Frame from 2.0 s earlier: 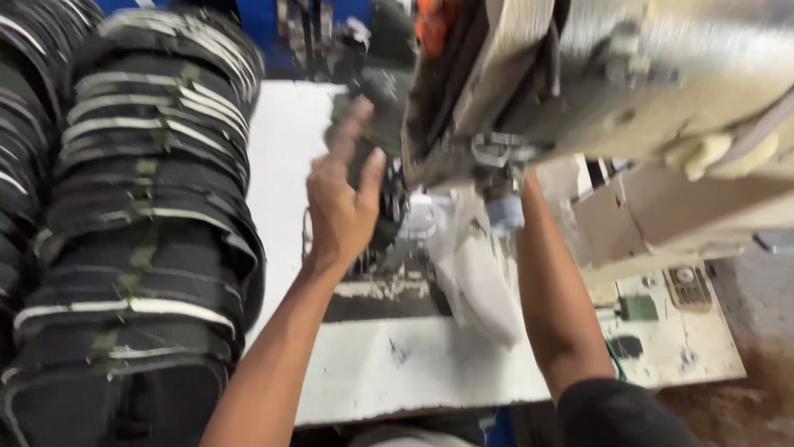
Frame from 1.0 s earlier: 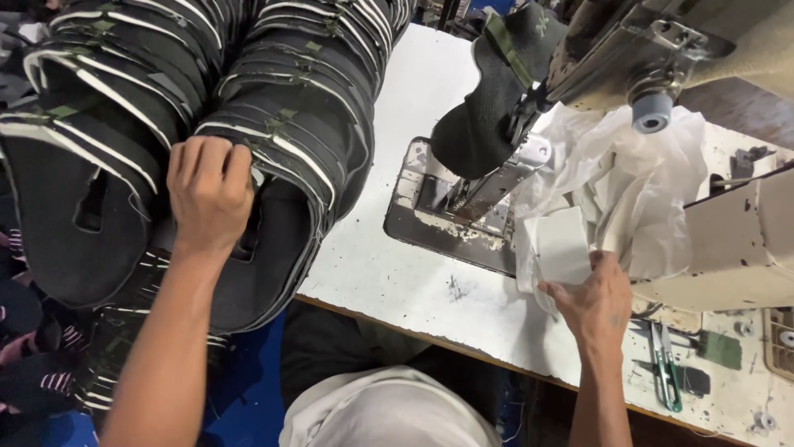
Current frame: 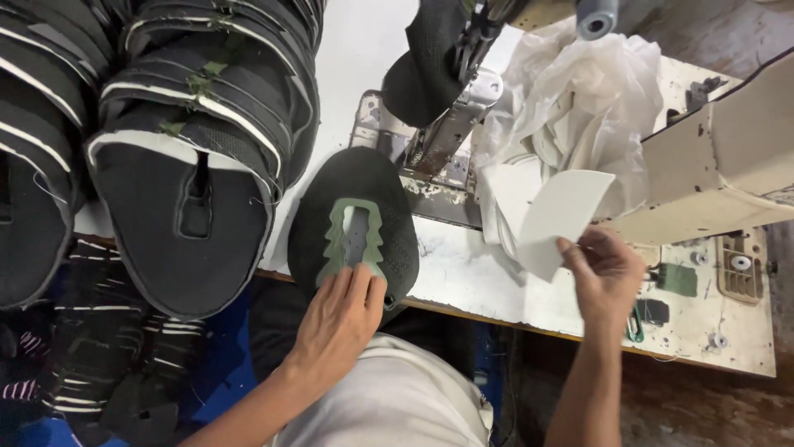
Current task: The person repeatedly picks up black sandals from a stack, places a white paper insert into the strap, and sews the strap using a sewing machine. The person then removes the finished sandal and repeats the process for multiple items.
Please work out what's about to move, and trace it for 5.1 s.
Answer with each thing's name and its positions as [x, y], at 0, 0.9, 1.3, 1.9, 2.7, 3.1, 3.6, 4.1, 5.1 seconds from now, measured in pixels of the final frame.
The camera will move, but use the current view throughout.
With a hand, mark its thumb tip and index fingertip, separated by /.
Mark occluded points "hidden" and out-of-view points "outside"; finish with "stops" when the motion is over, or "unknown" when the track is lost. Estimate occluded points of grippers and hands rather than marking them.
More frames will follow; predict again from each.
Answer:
black shoe upper with green strap: [428, 62] [428, 62] [428, 62] [428, 62] [428, 62] outside outside hidden hidden
black shoe upper with green strap: [355, 230] [330, 171] [368, 165] [435, 156] [423, 52] [442, 35] [435, 24] [431, 56] [431, 56]
black shoe upper with green strap: [186, 217] [186, 217] [186, 217] [186, 217] [186, 217] [186, 217] [186, 217] [186, 217] [269, 176]
white paper insert: [561, 221] [353, 149] [397, 136] hidden hidden hidden hidden hidden hidden
left hand: [361, 304]/[371, 290] [321, 189]/[313, 175] [365, 148]/[336, 106] [436, 93]/[434, 64] [437, 84]/[435, 34] [455, 64]/outside [455, 47]/outside [431, 39]/outside [245, 281]/[243, 256]
right hand: [565, 242]/[574, 230] [376, 203]/[369, 189] [390, 208]/[400, 152] [461, 189]/[461, 138] [460, 126]/[487, 118] outside [473, 6]/outside [546, 143]/[550, 140] [612, 212]/[598, 184]

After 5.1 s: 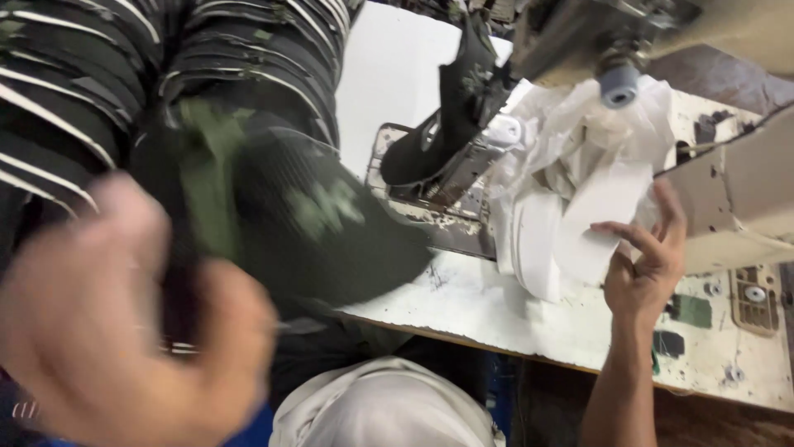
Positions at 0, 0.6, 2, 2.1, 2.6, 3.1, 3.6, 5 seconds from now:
black shoe upper with green strap: [447, 112] [447, 112] [447, 112] [447, 112] [459, 71] [470, 35] [480, 4] hidden
black shoe upper with green strap: [285, 211] [378, 281] [396, 215] [421, 204] [436, 168] [443, 100] [464, 59] [442, 102]
black shoe upper with green strap: hidden [205, 224] [205, 224] [205, 224] [205, 224] [205, 224] [205, 224] [202, 243]
white paper insert: [602, 221] [528, 265] hidden hidden hidden hidden hidden hidden
left hand: [265, 322]/[265, 298] [363, 374]/[371, 352] [400, 194]/[399, 155] [425, 185]/[420, 146] [449, 123]/[414, 58] [441, 132]/[438, 80] [454, 104]/[466, 61] [167, 188]/[170, 177]
right hand: [619, 251]/[606, 224] [537, 282]/[549, 263] [424, 252]/[423, 200] [448, 245]/[446, 191] [457, 214]/[481, 192] [460, 176]/[486, 168] [544, 97]/[549, 88] [502, 270]/[560, 246]

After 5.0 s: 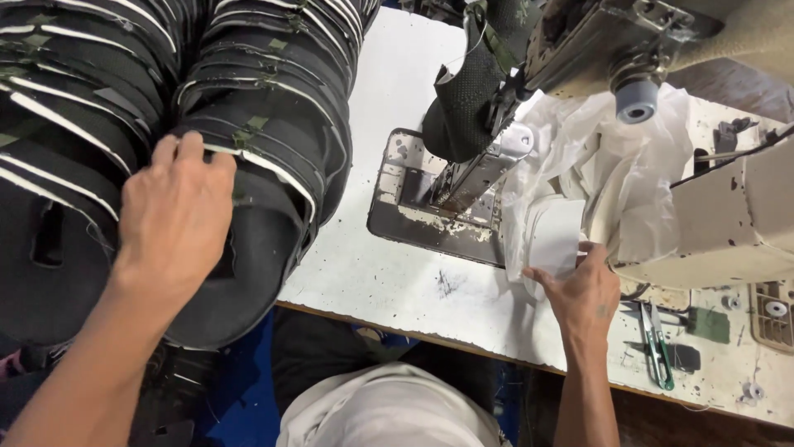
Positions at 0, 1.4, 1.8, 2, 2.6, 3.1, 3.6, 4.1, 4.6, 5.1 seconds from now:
black shoe upper with green strap: [471, 87] [471, 87] [471, 87] [471, 87] [471, 87] [471, 87] [471, 87] outside hidden hidden
black shoe upper with green strap: [236, 242] [354, 213] [363, 217] [375, 210] [466, 207] [453, 150] [465, 99] [476, 83] [482, 96] [482, 96]
black shoe upper with green strap: hidden [231, 224] [231, 224] [231, 224] [231, 224] [231, 224] [231, 224] [231, 224] [231, 224] [251, 255]
white paper insert: [556, 236] [413, 212] [386, 200] [405, 200] hidden hidden hidden hidden hidden hidden
left hand: [205, 189]/[209, 179] [344, 254]/[341, 235] [361, 243]/[347, 230] [373, 232]/[330, 207] [475, 172]/[471, 138] [459, 163]/[452, 99] [473, 126]/[476, 75] [478, 108]/[488, 58] [426, 134]/[382, 83] [211, 167]/[215, 162]
right hand: [524, 273]/[584, 251] [426, 229]/[440, 206] [406, 253]/[399, 242] [404, 263]/[407, 226] [492, 236]/[494, 183] [476, 191]/[507, 182] [535, 163]/[547, 158] [517, 54]/[524, 33] [569, 205]/[579, 199] [520, 276]/[575, 240]

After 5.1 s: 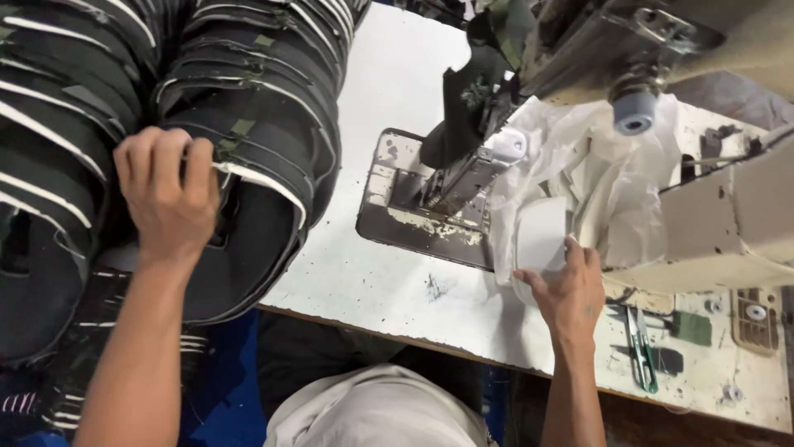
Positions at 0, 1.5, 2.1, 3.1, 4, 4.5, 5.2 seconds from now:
black shoe upper with green strap: [236, 242] [237, 217] [278, 146] [354, 219] [404, 219] [456, 201] [441, 129]
white paper insert: [542, 242] [542, 242] [569, 229] [477, 251] [457, 201] [538, 156] [515, 164]
left hand: [193, 148]/[198, 143] [221, 118]/[222, 123] [178, 214]/[184, 160] [323, 240]/[324, 222] [402, 206]/[403, 158] [472, 168]/[473, 125] [443, 156]/[447, 90]
right hand: [515, 274]/[574, 240] [530, 255]/[560, 235] [550, 260]/[562, 239] [479, 265]/[481, 254] [422, 259]/[430, 207] [486, 237]/[492, 185] [478, 175]/[512, 167]

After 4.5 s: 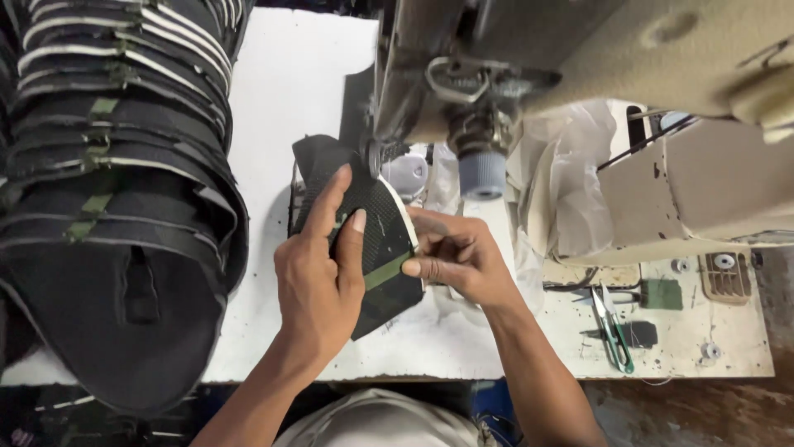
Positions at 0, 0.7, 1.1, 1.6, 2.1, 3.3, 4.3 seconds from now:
black shoe upper with green strap: [357, 106] [357, 106] [357, 106] [307, 21] hidden hidden hidden
black shoe upper with green strap: [366, 242] [319, 177] [330, 126] [339, 111] [361, 122] stops
black shoe upper with green strap: hidden hidden hidden hidden hidden outside [307, 293]
white paper insert: [397, 209] [372, 229] [384, 200] [387, 189] hidden hidden hidden
white paper insert: hidden hidden hidden hidden hidden [504, 221] [571, 224]
left hand: [357, 215]/[344, 171] [323, 211]/[303, 141] [333, 147]/[299, 76] [340, 122]/[325, 56] [364, 106]/[317, 49] outside [321, 415]/[315, 409]
right hand: [409, 269]/[403, 211] [371, 217]/[407, 197] [430, 165]/[445, 147] [328, 52]/outside [506, 183]/[511, 167] [494, 259]/[538, 222] [571, 242]/[574, 229]

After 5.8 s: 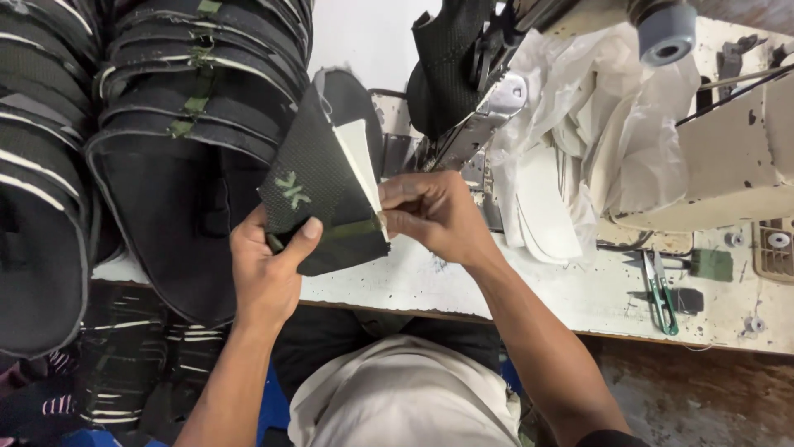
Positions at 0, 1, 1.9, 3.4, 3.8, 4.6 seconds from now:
black shoe upper with green strap: [323, 186] [446, 142] [430, 71] [452, 30] stops
black shoe upper with green strap: [174, 223] [174, 223] [174, 223] [174, 223] [208, 233] [350, 218]
white paper insert: [360, 161] [478, 122] [471, 133] [458, 87] hidden hidden
white paper insert: [543, 199] [543, 199] [543, 199] [543, 199] [538, 191] [588, 216]
left hand: [317, 223]/[312, 203] [447, 139]/[435, 86] [439, 129]/[433, 72] [423, 23]/outside [155, 133]/[154, 119] [339, 311]/[333, 293]
right hand: [382, 221]/[376, 207] [473, 205]/[469, 140] [462, 152]/[498, 133] [522, 209]/[551, 176] [522, 231]/[572, 194] [586, 216]/[593, 205]

